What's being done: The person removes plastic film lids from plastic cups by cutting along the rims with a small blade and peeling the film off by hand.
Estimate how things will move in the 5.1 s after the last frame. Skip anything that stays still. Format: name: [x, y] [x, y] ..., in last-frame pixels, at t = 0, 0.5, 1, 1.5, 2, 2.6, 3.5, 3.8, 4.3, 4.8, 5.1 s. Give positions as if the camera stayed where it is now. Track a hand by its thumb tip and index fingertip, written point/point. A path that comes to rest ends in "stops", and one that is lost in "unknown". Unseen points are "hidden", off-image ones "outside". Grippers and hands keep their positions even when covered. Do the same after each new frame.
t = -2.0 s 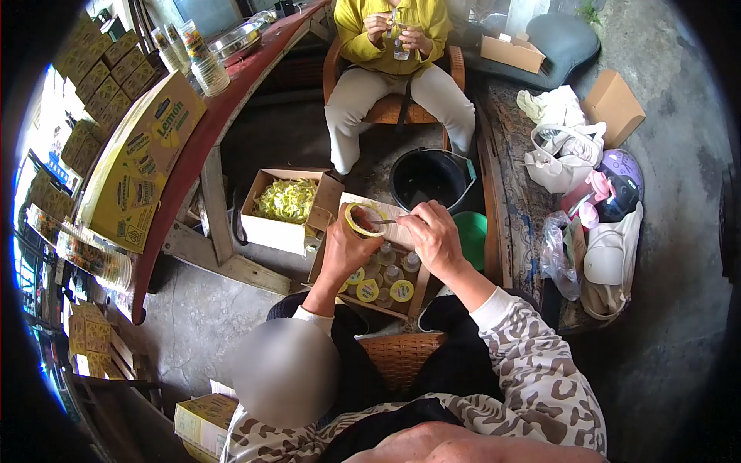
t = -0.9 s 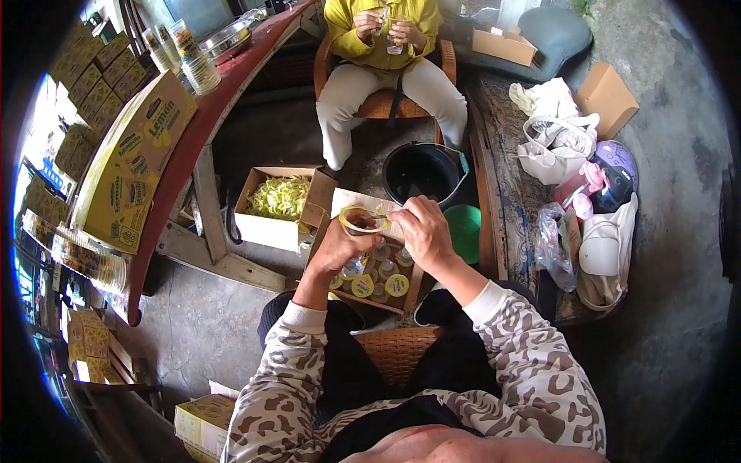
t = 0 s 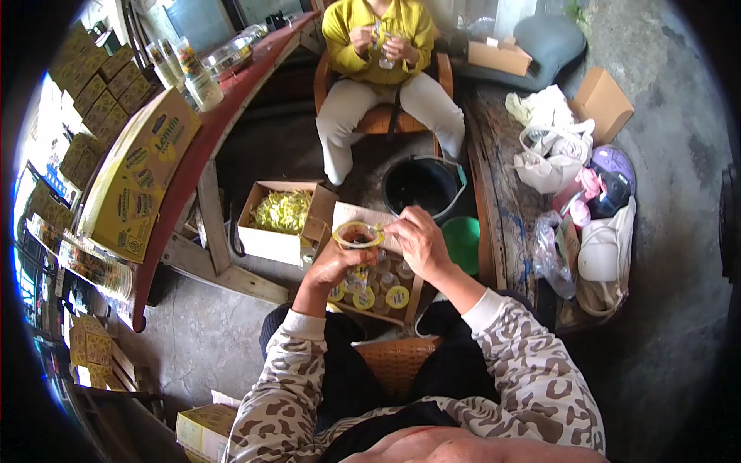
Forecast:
clear plastic cup with yellow rim: [358, 241] [364, 230] [358, 233] [353, 228] [354, 231] [350, 227] [354, 234] [356, 236] [356, 232] [356, 232] [365, 240]
small metal blade: [381, 230] [377, 227] [376, 228] [377, 224] [374, 227] [380, 218] [378, 225] [376, 224] [389, 218] [378, 224] [380, 223]
left hand: [371, 256]/[371, 237] [376, 244]/[366, 219] [375, 243]/[366, 228] [371, 239]/[357, 219] [369, 243]/[360, 225] [370, 237]/[353, 214] [370, 243]/[364, 228] [371, 243]/[367, 230] [373, 246]/[366, 224] [371, 246]/[362, 227] [380, 259]/[376, 238]
right hand: [397, 235]/[391, 231] [398, 232]/[391, 229] [395, 232]/[389, 231] [399, 230]/[394, 225] [396, 236]/[389, 229] [400, 226]/[398, 222] [396, 232]/[391, 225] [396, 233]/[391, 227] [403, 223]/[400, 219] [399, 228]/[394, 225] [398, 229]/[393, 225]

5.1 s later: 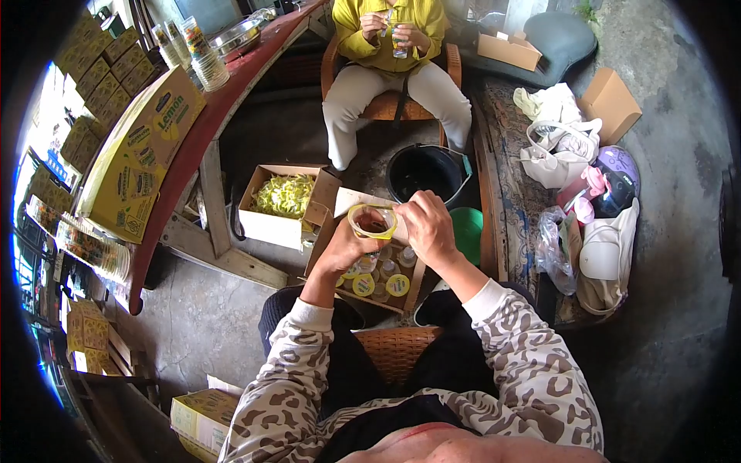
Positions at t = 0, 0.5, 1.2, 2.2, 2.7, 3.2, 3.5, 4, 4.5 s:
clear plastic cup with yellow rim: [370, 225] [368, 218] [366, 217] [365, 219] [366, 214] [365, 211] [365, 214] [370, 215] [377, 211]
small metal blade: [387, 207] [397, 193] [396, 194] [379, 217] [387, 205] [395, 204] [392, 205] [402, 189] hidden
left hand: [385, 244]/[382, 223] [380, 244]/[377, 210] [383, 237]/[373, 203] [378, 235]/[367, 212] [384, 233]/[368, 200] [384, 226]/[354, 187] [381, 225]/[358, 193] [389, 232]/[356, 186] [390, 224]/[367, 199]
right hand: [405, 214]/[400, 211] [410, 203]/[413, 198] [409, 204]/[412, 200] [399, 222]/[393, 212] [403, 212]/[402, 208] [405, 207]/[406, 204] [404, 208]/[404, 206] [403, 207]/[406, 202] [396, 224]/[397, 221]

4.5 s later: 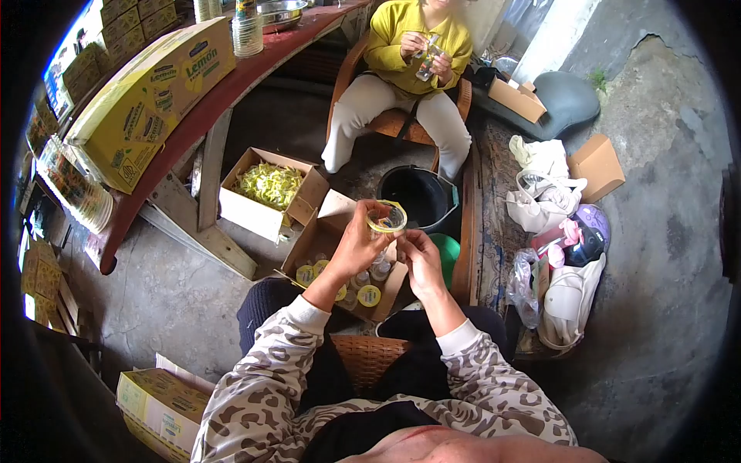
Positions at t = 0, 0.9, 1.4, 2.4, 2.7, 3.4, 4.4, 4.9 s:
clear plastic cup with yellow rim: [386, 220] [394, 219] [391, 229] [384, 228] [388, 231] [396, 236] [393, 237] [388, 233]
left hand: [400, 235]/[380, 207] [390, 244]/[400, 234] [384, 236]/[385, 229] [390, 236]/[387, 230] [391, 239]/[391, 231] [396, 248]/[400, 239] [394, 249]/[399, 242] [394, 240]/[392, 234]
right hand: [400, 236]/[400, 233] [408, 235]/[409, 230] [406, 234]/[408, 230] [415, 238]/[416, 233] [412, 239]/[413, 235] [421, 232]/[422, 228] [411, 235]/[413, 234] [416, 235]/[417, 232]

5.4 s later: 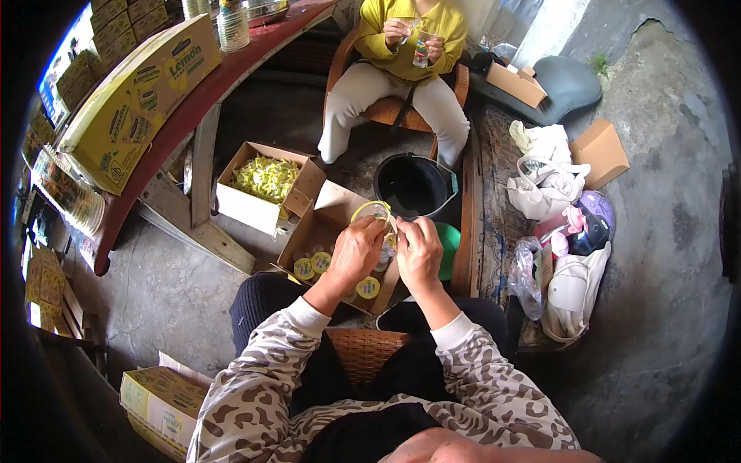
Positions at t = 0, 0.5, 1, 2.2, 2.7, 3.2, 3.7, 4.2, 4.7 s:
left hand: [382, 233]/[383, 228] [387, 235]/[386, 230] [385, 232]/[382, 227] [383, 234]/[378, 234] [385, 235]/[378, 234] [390, 242]/[385, 243] [381, 234]/[376, 235] stops

